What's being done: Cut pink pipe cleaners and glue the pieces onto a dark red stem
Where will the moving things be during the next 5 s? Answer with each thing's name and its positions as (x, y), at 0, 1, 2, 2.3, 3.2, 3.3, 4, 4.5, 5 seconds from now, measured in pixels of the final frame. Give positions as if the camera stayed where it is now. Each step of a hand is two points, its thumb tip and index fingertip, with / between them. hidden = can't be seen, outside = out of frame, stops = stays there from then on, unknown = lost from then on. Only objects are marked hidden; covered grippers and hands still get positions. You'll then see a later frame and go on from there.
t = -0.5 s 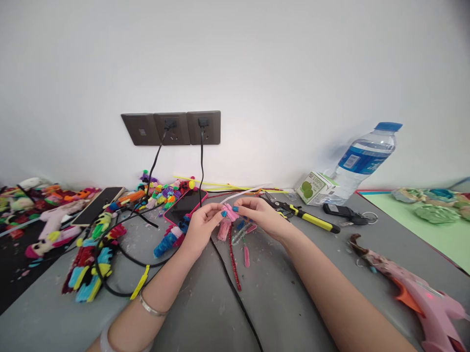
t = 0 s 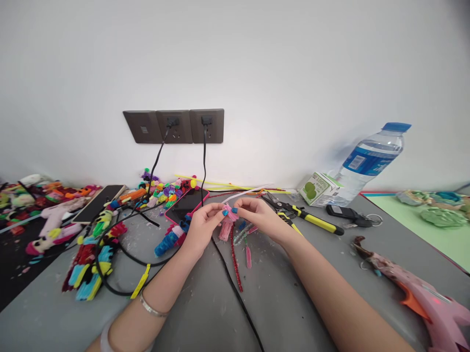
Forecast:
left hand: (231, 209)/(229, 208) (229, 209)/(227, 207) (225, 209)/(221, 201) (223, 207)/(221, 203) (222, 208)/(221, 202) (222, 208)/(222, 202) (220, 209)/(221, 204) (223, 210)/(225, 206) (223, 212)/(224, 208)
right hand: (231, 208)/(236, 215) (232, 204)/(236, 210) (232, 205)/(233, 202) (230, 207)/(230, 201) (235, 208)/(230, 206) (236, 208)/(231, 206) (234, 208)/(230, 204) (236, 209)/(231, 206) (235, 210)/(231, 208)

